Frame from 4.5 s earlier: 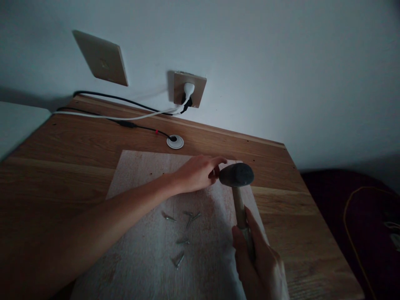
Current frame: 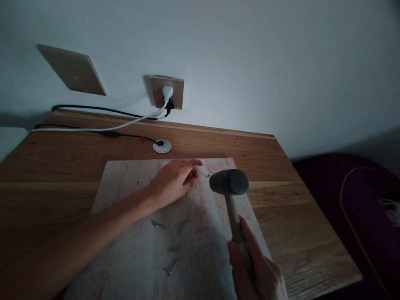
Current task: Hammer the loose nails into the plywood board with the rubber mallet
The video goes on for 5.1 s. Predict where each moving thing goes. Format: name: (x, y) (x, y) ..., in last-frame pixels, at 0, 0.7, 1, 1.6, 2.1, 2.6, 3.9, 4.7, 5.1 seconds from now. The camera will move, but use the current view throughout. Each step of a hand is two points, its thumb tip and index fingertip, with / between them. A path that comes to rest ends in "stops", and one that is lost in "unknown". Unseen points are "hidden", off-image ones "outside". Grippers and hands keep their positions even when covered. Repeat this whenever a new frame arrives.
black rubber mallet with wooden handle: (232, 204) (212, 193) (223, 192) (215, 193) (215, 195) stops
right hand: (235, 239)/(233, 217) (220, 229)/(218, 203) (224, 229)/(225, 205) (221, 229)/(220, 206) (220, 230)/(219, 207) (223, 234)/(221, 210) (221, 233)/(218, 208) (223, 234)/(220, 208) (222, 231)/(222, 211)

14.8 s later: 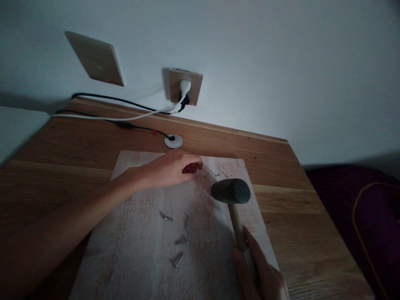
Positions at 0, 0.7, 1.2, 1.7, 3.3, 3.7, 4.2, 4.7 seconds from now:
left hand: (191, 173)/(197, 174) (190, 175)/(199, 170) (188, 176)/(201, 170) (187, 175)/(201, 169) stops

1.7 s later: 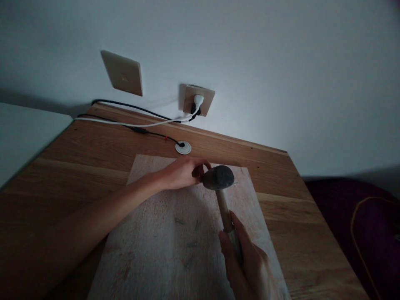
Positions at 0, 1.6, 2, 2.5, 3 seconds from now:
black rubber mallet with wooden handle: (221, 197) (230, 201) (224, 197) (227, 199) (231, 200)
right hand: (227, 230)/(224, 213) (230, 234)/(232, 216) (227, 230)/(228, 213) unknown

